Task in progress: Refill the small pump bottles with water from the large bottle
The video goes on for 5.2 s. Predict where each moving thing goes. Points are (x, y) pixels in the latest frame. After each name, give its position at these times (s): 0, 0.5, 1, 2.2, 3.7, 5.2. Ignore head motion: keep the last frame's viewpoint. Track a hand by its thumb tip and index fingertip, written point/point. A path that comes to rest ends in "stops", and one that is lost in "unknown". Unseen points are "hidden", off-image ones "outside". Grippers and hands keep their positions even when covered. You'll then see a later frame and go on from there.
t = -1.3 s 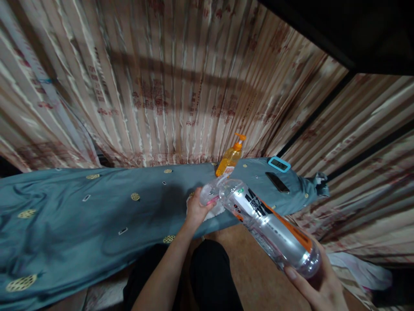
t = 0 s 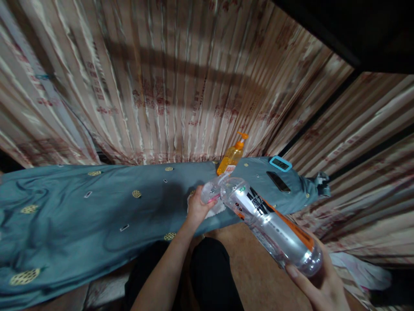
right hand: (286, 254)/(299, 231) (287, 254)/(299, 231) (286, 256)/(298, 232) (286, 254)/(298, 231) (288, 267)/(296, 234) (278, 265)/(300, 237)

